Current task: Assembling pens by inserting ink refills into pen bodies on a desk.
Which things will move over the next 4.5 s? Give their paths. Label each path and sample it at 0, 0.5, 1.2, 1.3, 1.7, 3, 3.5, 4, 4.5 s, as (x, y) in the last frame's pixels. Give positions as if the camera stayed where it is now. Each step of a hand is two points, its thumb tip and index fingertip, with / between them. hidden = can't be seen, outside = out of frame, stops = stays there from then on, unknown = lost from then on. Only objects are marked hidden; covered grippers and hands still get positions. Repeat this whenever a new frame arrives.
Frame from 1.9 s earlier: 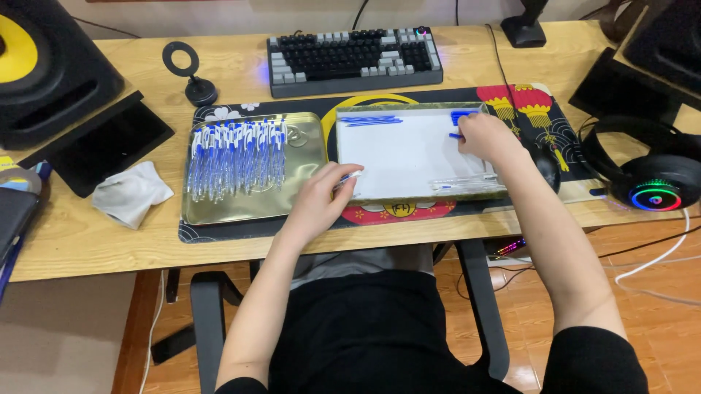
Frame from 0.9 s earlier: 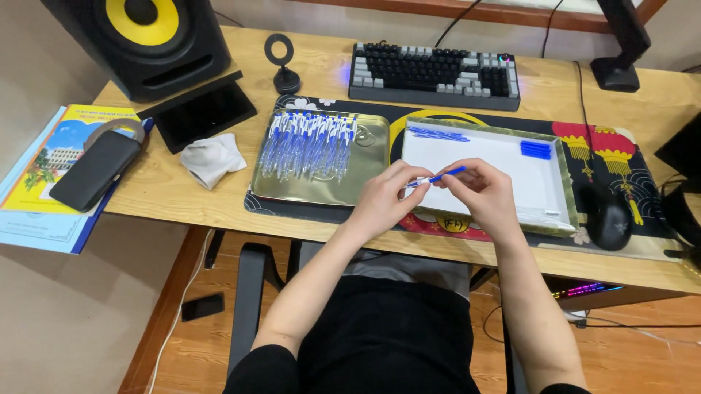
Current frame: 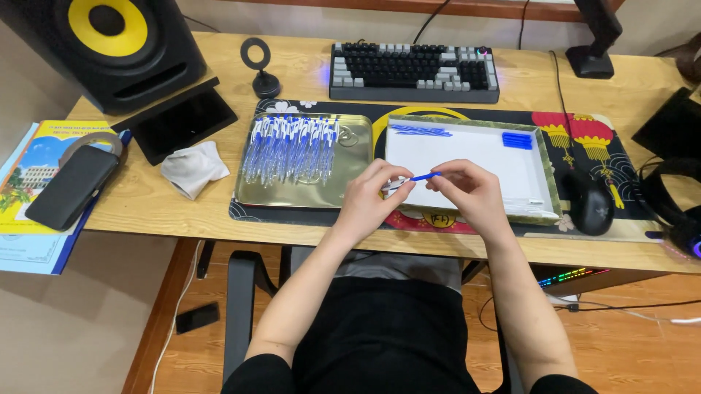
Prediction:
clear pen body with white clip: (393, 185) (401, 187) (373, 166) (336, 141) (317, 142) hidden hidden hidden hidden
blue pen plunger: (425, 176) (425, 179) (391, 154) (348, 126) hidden hidden hidden hidden hidden
clear pen body with white clip: hidden hidden hidden hidden hidden (503, 174) (394, 158) (380, 159) (393, 166)
left hand: (413, 185)/(413, 176) (407, 192)/(416, 172) (376, 172)/(378, 160) (342, 147)/(339, 139) (322, 132)/(306, 142) (357, 157)/(364, 151) (387, 178)/(390, 162) (374, 179)/(377, 173) (379, 183)/(385, 168)
right hand: (430, 179)/(429, 168) (426, 183)/(426, 180) (449, 175)/(437, 165) (468, 174)/(455, 166) (487, 170)/(475, 168) (497, 170)/(495, 173) (451, 141)/(437, 143) (400, 206)/(394, 195) (393, 200)/(390, 195)

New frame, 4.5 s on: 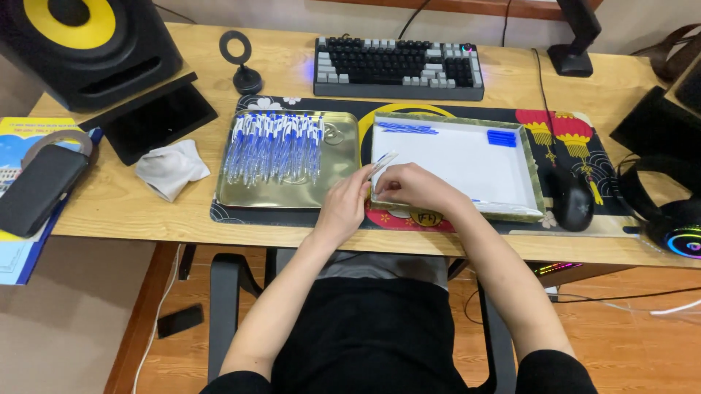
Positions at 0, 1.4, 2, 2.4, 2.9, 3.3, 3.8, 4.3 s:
clear pen body with white clip: (381, 164) (404, 172) (379, 159) (373, 155) (370, 157) (383, 176) (397, 184) (394, 189)
blue ink refill: hidden hidden hidden hidden hidden (419, 166) (456, 175) (460, 179)
left hand: (367, 182)/(373, 166) (393, 180)/(404, 163) (373, 170)/(380, 159) (369, 167)/(373, 157) (369, 166)/(371, 152) (391, 180)/(394, 169) (404, 191)/(404, 184) (400, 194)/(407, 182)
right hand: (381, 199)/(378, 194) (423, 162)/(420, 152) (404, 130)/(400, 127) (406, 132)/(405, 128) (411, 128)/(413, 126) (422, 167)/(414, 163) (474, 169)/(465, 168) (479, 175)/(473, 166)

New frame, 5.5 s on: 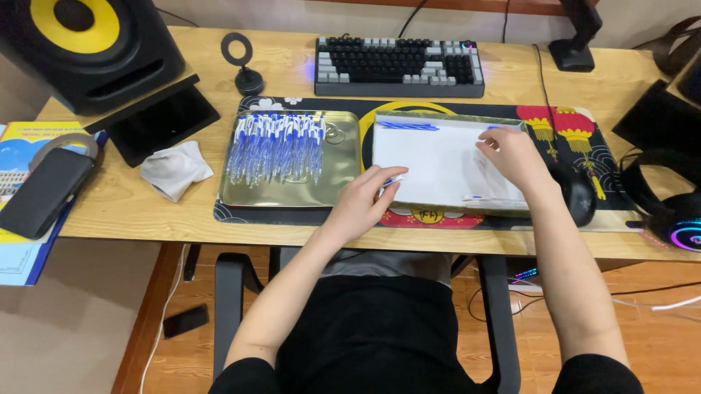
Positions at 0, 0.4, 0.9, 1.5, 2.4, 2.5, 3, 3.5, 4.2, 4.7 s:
blue pen plunger: hidden hidden (493, 133) (451, 151) (429, 162) (428, 162) (420, 170) (416, 175) (414, 174) (413, 185)
left hand: (397, 186)/(406, 171) (400, 186)/(409, 172) (398, 187)/(407, 173) (402, 184)/(404, 171) (413, 174)/(417, 163) (412, 173)/(417, 162) (403, 176)/(408, 171) (403, 179)/(414, 169) (391, 184)/(392, 174) (387, 198)/(386, 183)
right hand: (481, 146)/(480, 138) (504, 147)/(500, 142) (505, 138)/(499, 132) (454, 153)/(449, 144) (428, 164)/(422, 155) (433, 162)/(424, 154) (427, 169)/(427, 160) (417, 177)/(417, 171) (437, 179)/(425, 164) (424, 208)/(421, 184)

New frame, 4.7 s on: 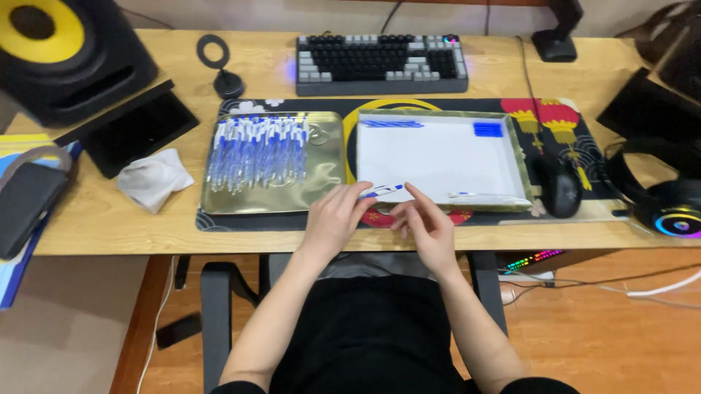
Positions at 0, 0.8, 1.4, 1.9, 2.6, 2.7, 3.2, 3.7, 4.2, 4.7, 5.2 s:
clear pen body with white clip: (378, 192) (341, 158) (297, 134) (305, 129) (304, 138) (308, 137) hidden hidden hidden hidden hidden
blue pen plunger: (400, 186) (356, 141) hidden hidden hidden hidden hidden hidden hidden hidden hidden
clear pen body with white clip: hidden hidden hidden (482, 194) (475, 177) (469, 167) (394, 155) (355, 167) (357, 166) (367, 170) (369, 173)
left hand: (374, 200)/(372, 186) (340, 169)/(338, 163) (303, 140)/(288, 127) (312, 136)/(294, 118) (307, 138)/(291, 117) (314, 136)/(298, 113) (396, 164)/(400, 151) (360, 175)/(354, 166) (357, 175)/(351, 168) (364, 177)/(363, 169) (369, 179)/(369, 169)
right hand: (412, 209)/(408, 185) (424, 205)/(427, 172) (457, 173)/(444, 166) (460, 188)/(460, 185) (464, 173)/(463, 178) (461, 163)/(459, 168) (401, 154)/(394, 146) (363, 201)/(362, 190) (370, 197)/(365, 184) (391, 171)/(384, 160) (392, 164)/(387, 162)

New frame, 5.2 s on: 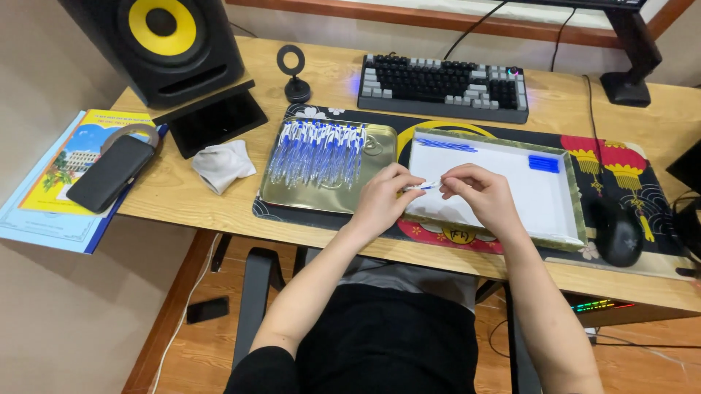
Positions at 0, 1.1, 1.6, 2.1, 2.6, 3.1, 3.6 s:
clear pen body with white clip: (422, 187) (396, 176) (397, 176) (414, 182) (414, 177) (417, 180) (427, 182)
blue ink refill: hidden hidden hidden (446, 182) (461, 185) (483, 166) (463, 176)
left hand: (420, 193)/(422, 183) (399, 182)/(399, 175) (399, 183)/(400, 175) (421, 189)/(420, 182) (423, 186)/(419, 180) (422, 187)/(422, 175) (431, 189)/(432, 181)
right hand: (447, 182)/(442, 178) (442, 150)/(444, 148) (443, 147)/(443, 146) (452, 186)/(446, 182) (462, 188)/(457, 184) (500, 162)/(493, 159) (467, 179)/(459, 174)

